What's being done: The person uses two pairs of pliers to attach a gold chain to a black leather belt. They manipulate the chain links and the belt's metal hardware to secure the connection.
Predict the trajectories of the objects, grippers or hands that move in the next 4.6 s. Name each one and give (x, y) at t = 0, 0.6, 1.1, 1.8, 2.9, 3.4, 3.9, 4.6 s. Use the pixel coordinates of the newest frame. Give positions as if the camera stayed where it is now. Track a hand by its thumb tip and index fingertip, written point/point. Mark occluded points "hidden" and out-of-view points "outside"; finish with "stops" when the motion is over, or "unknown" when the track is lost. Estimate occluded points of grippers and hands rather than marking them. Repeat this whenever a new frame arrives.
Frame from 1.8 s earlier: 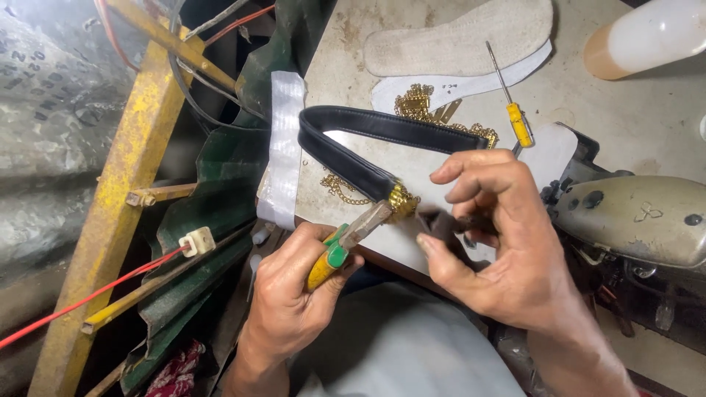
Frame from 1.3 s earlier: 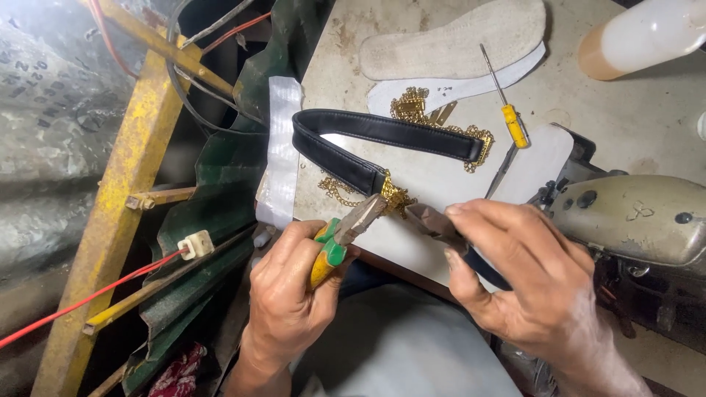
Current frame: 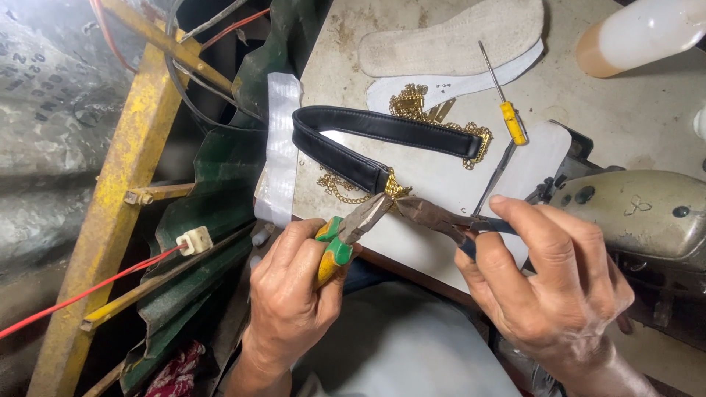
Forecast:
green and yellow handled pliers: (341, 238) (344, 238) (347, 239) (345, 240) (357, 240) (360, 240) (358, 233) (364, 255)
dark blue handled cutting pliers: (459, 226) (461, 227) (460, 219) (457, 222) (448, 234) (452, 230) (458, 223) (468, 213)
gold chain: (375, 194) (378, 194) (377, 195) (376, 194) (379, 195) (380, 197) (378, 192) (387, 212)
left hand: (329, 255)/(328, 255) (333, 254)/(332, 253) (334, 257)/(329, 260) (331, 257)/(326, 261) (365, 249)/(361, 253) (370, 249)/(354, 262) (355, 243)/(352, 249) (385, 269)/(373, 278)
right hand: (465, 238)/(488, 242) (463, 243)/(501, 266) (486, 221)/(504, 253) (455, 245)/(495, 234) (426, 237)/(450, 213) (449, 235)/(462, 212) (492, 220)/(470, 169) (429, 221)/(428, 203)

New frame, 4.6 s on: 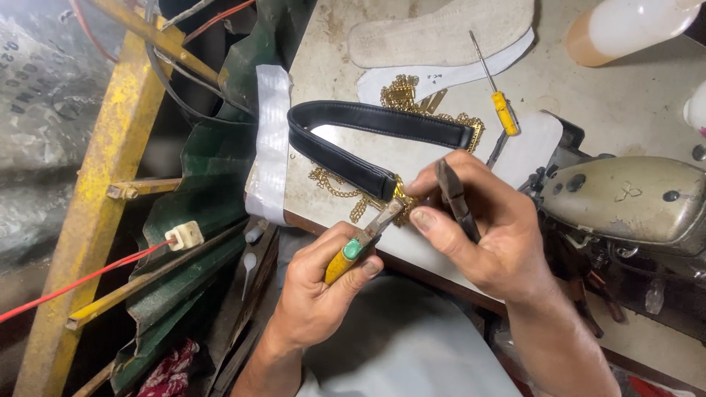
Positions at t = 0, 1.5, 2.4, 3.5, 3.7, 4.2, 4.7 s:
green and yellow handled pliers: (355, 248) (281, 275) (333, 203) (305, 212) (322, 212) (348, 228) (369, 199)
dark blue handled cutting pliers: (459, 203) (447, 195) (431, 205) (510, 174) (527, 173) (520, 203) (490, 221)
black leather belt strap: (344, 128) (344, 135) (340, 131) (363, 138) (364, 140) (381, 142) (363, 147)
gold chain: (377, 204) (396, 221) (393, 203) (399, 200) (403, 201) (423, 213) (438, 238)
left hand: (377, 261)/(365, 271) (336, 272)/(295, 258) (389, 225)/(373, 198) (345, 214)/(333, 197) (350, 210)/(342, 185) (340, 248)/(332, 198) (364, 209)/(346, 191)
right hand: (420, 211)/(418, 193) (423, 214)/(423, 212) (411, 219)/(412, 218) (478, 194)/(478, 188) (493, 197)/(488, 187) (489, 219)/(487, 216) (463, 231)/(462, 233)

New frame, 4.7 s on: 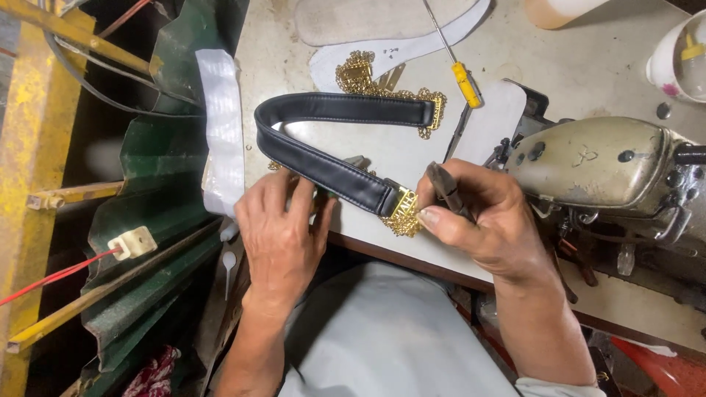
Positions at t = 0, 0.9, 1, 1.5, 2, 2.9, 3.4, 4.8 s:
green and yellow handled pliers: (329, 185) (308, 176) stops
dark blue handled cutting pliers: (452, 198) (426, 214) (425, 213) (425, 212) (420, 210) (417, 213) (415, 221) (420, 222)
black leather belt strap: (314, 130) (301, 131) (300, 133) (295, 133) (295, 132) (293, 134) stops
gold chain: (402, 221) (378, 207) (377, 210) (376, 213) (373, 217) (370, 213) (370, 216) (369, 220)
left hand: (330, 197)/(309, 179) (375, 229)/(368, 222) (377, 232)/(366, 221) (364, 225)/(359, 205) (362, 235)/(355, 215) (359, 242)/(352, 219) (359, 244)/(350, 222) (362, 245)/(350, 229)
right hand: (426, 212)/(425, 213) (402, 224)/(404, 223) (403, 223)/(401, 219) (394, 223)/(393, 192) (393, 228)/(391, 221) (393, 230)/(393, 229) (391, 236)/(389, 229) (393, 240)/(391, 234)

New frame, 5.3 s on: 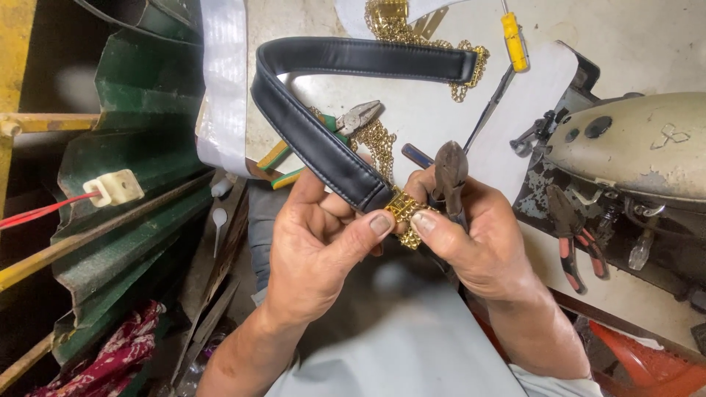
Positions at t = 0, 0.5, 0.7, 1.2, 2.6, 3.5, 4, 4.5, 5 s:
dark blue handled cutting pliers: (453, 196) (459, 200) (456, 204) (453, 205) (471, 207) (476, 209) (494, 197) (503, 204) (495, 206)
gold chain: (394, 192) (397, 191) (397, 191) (392, 184) (399, 179) stops
left hand: (384, 220)/(361, 175) (391, 216)/(372, 173) (390, 214)/(370, 178) (384, 210)/(364, 171) (396, 203)/(377, 154) (401, 200)/(393, 188) (396, 201)/(371, 183) (401, 201)/(384, 189) (399, 204)/(393, 168)
right hand: (418, 215)/(412, 210) (422, 210)/(421, 196) (418, 210)/(421, 197) (412, 204)/(417, 194) (416, 204)/(461, 167) (421, 208)/(485, 173) (427, 206)/(485, 175) (428, 198)/(497, 181) (423, 205)/(484, 182)

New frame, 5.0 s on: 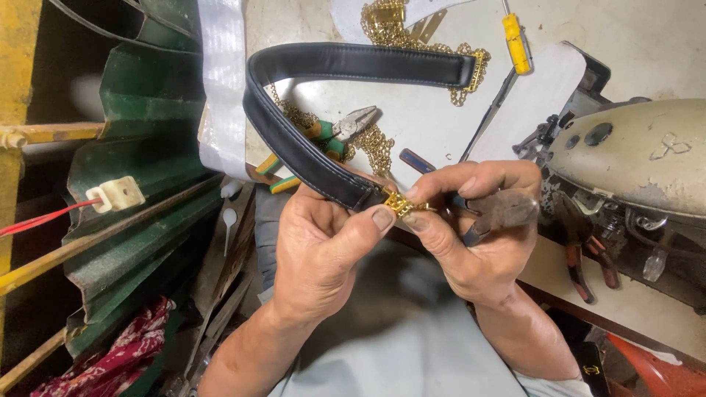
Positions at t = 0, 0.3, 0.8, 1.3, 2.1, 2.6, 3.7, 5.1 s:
green and yellow handled pliers: (328, 137) (328, 137) (328, 137) (328, 137) (328, 137) (328, 137) (328, 137) (307, 165)
dark blue handled cutting pliers: (485, 216) (495, 184) (523, 63) (501, 36) (511, 58) (511, 68) (474, 43) (454, 68)
black leather belt strap: (304, 88) (303, 88) (302, 39) (281, 25) (271, 31) (265, 33) (286, 41) (290, 66)
gold chain: (392, 189) (396, 180) (407, 111) (381, 91) (388, 82) (382, 81) (367, 116) (351, 141)
left hand: (388, 212)/(384, 175) (386, 198)/(375, 190) (380, 114)/(376, 98) (354, 83)/(347, 80) (359, 93)/(333, 65) (359, 92)/(322, 53) (329, 139)/(315, 107) (325, 170)/(297, 137)
right hand: (413, 213)/(475, 190) (420, 196)/(472, 169) (425, 119)/(474, 63) (403, 100)/(450, 43) (405, 107)/(476, 43) (400, 104)/(485, 47) (389, 105)/(430, 51) (373, 123)/(410, 76)

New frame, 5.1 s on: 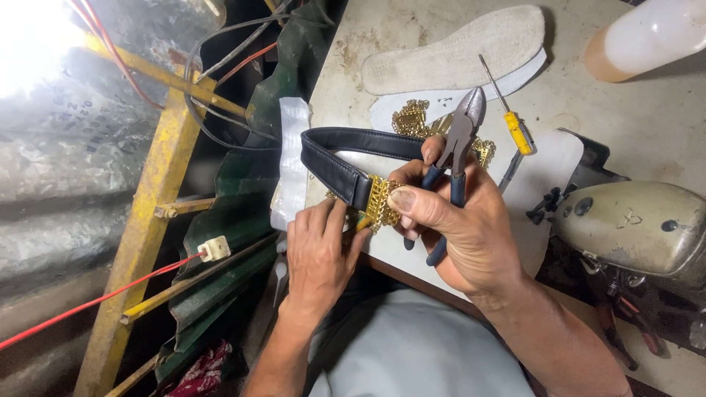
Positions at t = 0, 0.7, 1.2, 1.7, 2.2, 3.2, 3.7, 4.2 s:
green and yellow handled pliers: (351, 224) (329, 299) (320, 279) (328, 278) (329, 279) (335, 222) (340, 228) (366, 250)
dark blue handled cutting pliers: (453, 158) (469, 172) (465, 196) (450, 219) (446, 233) (424, 205) (428, 186) (429, 186)
black leather belt strap: (342, 160) (352, 159) (351, 159) (356, 154) (363, 153) (356, 143) (351, 143) (348, 149)
gold chain: (383, 207) (384, 207) (387, 219) (380, 219) (382, 219) (373, 241) (376, 204) (373, 205)
left hand: (364, 228)/(344, 202) (344, 325)/(352, 327) (325, 299)/(315, 275) (337, 297)/(311, 269) (339, 300)/(309, 272) (355, 236)/(355, 218) (353, 232)/(359, 232) (350, 229)/(363, 243)
right hand: (397, 195)/(424, 163) (414, 198)/(442, 170) (403, 223)/(440, 191) (390, 232)/(428, 209) (385, 235)/(432, 218) (378, 246)/(414, 209) (389, 236)/(419, 192) (394, 224)/(414, 186)

